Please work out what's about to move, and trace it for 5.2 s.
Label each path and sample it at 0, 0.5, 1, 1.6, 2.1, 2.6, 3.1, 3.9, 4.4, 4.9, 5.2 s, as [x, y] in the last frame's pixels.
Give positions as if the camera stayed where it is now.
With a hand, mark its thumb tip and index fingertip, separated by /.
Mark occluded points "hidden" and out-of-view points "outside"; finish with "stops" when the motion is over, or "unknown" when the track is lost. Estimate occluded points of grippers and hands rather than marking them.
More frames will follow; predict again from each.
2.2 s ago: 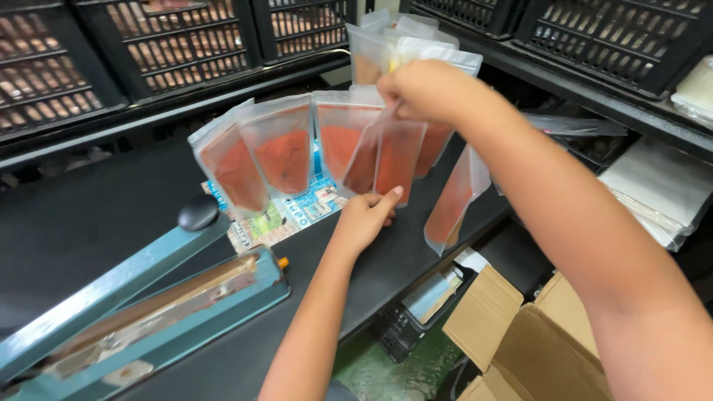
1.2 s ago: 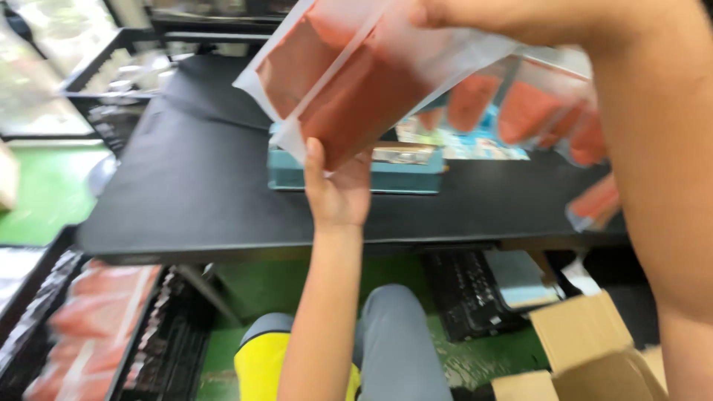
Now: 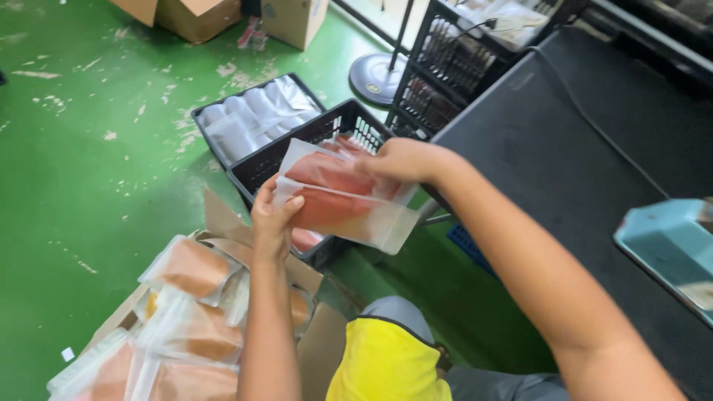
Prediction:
pair of red powder pouches: [343, 198] [328, 212] [329, 232] [305, 211] [302, 210] [290, 201] [293, 205] [289, 201] stops
left hand: [303, 196]/[283, 175] [313, 188]/[293, 173] [307, 190]/[290, 202] [277, 180]/[272, 173] [277, 180]/[269, 177] [294, 202]/[266, 179] [301, 208]/[277, 196] [294, 205]/[273, 185] [297, 204]/[275, 185] [308, 202]/[295, 190] [322, 208]/[321, 194]
right hand: [356, 165]/[377, 186] [327, 187]/[325, 181] [323, 186]/[332, 184] [300, 177]/[307, 154] [298, 189]/[300, 184] [293, 196]/[288, 182] [297, 205]/[291, 181] [294, 198]/[288, 174] [294, 197]/[286, 175] [315, 199]/[311, 197] [328, 208]/[322, 198]

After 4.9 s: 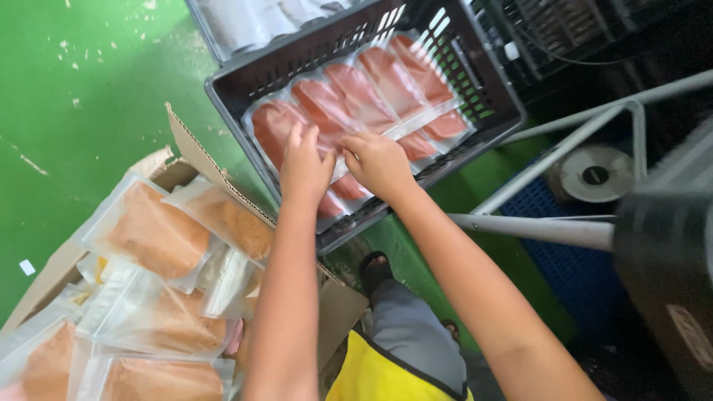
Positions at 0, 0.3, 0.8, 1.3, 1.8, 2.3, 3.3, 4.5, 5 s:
left hand: [334, 153]/[317, 128] [364, 204]/[366, 179] outside outside outside outside outside unknown
right hand: [346, 153]/[340, 147] [373, 204]/[366, 183] outside outside outside outside outside unknown

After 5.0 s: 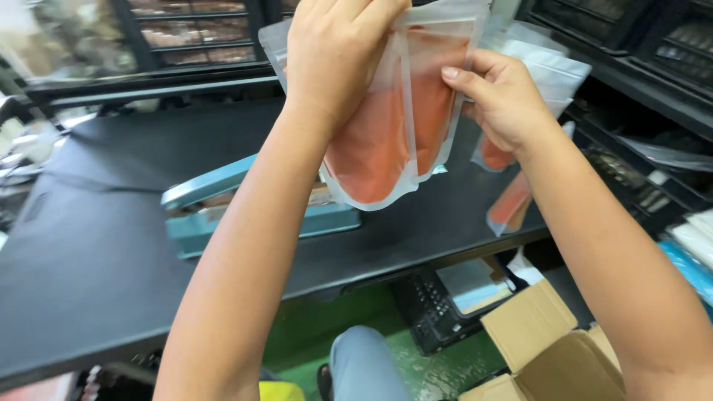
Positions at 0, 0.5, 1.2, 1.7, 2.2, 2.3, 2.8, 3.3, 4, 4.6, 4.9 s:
red powder pouch: [368, 123] [231, 168] outside outside [3, 280] [2, 275] [37, 257] [24, 281] outside outside outside
red powder pouch: [435, 95] [290, 148] [16, 250] outside outside outside [31, 204] [68, 221] outside outside outside
red powder pouch: [275, 50] [90, 82] outside outside outside outside outside outside outside outside hidden
left hand: [385, 12]/[396, 9] [190, 48]/[183, 58] outside outside outside outside [11, 312]/outside [44, 328]/[9, 321] outside outside outside
right hand: [447, 73]/[437, 63] [301, 91]/[298, 87] [62, 219]/[55, 212] [48, 210]/[48, 199] [64, 243]/[81, 199] [63, 253]/[87, 198] [72, 269]/[75, 254] [91, 249]/[113, 202] outside outside outside

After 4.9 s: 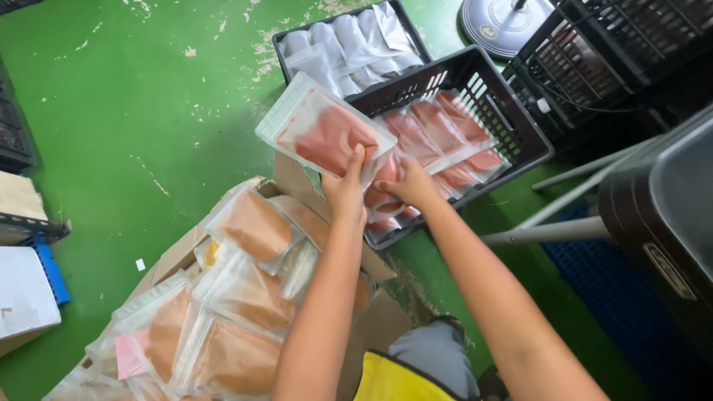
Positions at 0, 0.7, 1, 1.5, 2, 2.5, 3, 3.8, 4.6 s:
red powder pouch: [326, 131] [359, 136] [371, 141] [370, 146] [392, 164] [400, 171] [401, 170] [397, 166] [398, 164]
red powder pouch: [385, 180] [375, 206] [351, 191] [359, 190] stops
left hand: [363, 146]/[344, 146] [395, 161]/[370, 153] [404, 167]/[381, 162] [402, 165]/[381, 160] [386, 170]/[359, 151] [405, 204]/[402, 201] [412, 219]/[399, 203] [413, 215]/[398, 193] [413, 215]/[398, 195]
right hand: [378, 181]/[398, 158] [372, 202]/[381, 184] [370, 216]/[374, 192] [430, 176]/[422, 160] [415, 168]/[419, 159] [404, 196]/[412, 197] [408, 201]/[412, 194] [401, 196]/[408, 195] [400, 194]/[406, 194]

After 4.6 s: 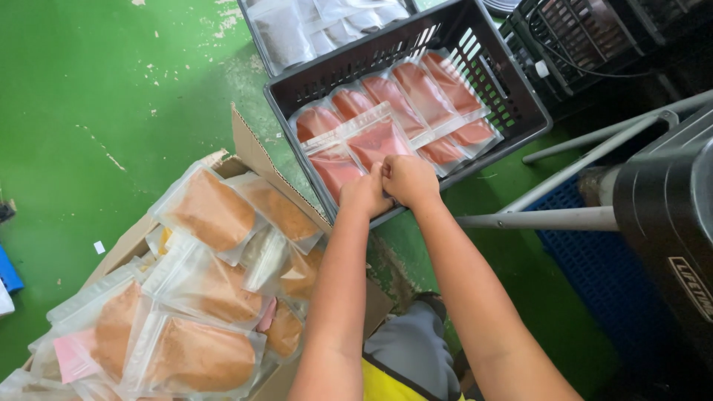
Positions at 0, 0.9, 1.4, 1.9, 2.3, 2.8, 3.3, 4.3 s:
red powder pouch: [379, 143] [387, 161] stops
red powder pouch: hidden outside outside outside outside outside outside [412, 140]
left hand: [396, 201]/[380, 178] [391, 171]/[381, 139] outside outside outside outside [453, 92]/[407, 78] [407, 185]/[369, 150]
right hand: [382, 178]/[389, 178] [401, 160]/[404, 132] unknown

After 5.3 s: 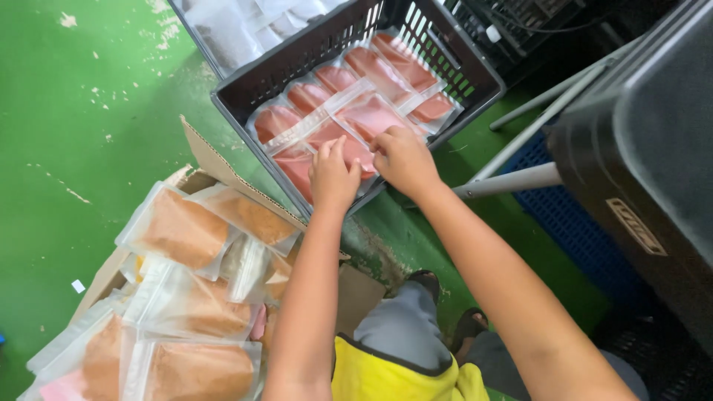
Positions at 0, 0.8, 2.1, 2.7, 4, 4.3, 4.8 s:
red powder pouch: [379, 120] [390, 147] stops
left hand: [358, 162]/[344, 138] outside outside unknown
right hand: [376, 157]/[376, 154] outside outside outside outside outside outside

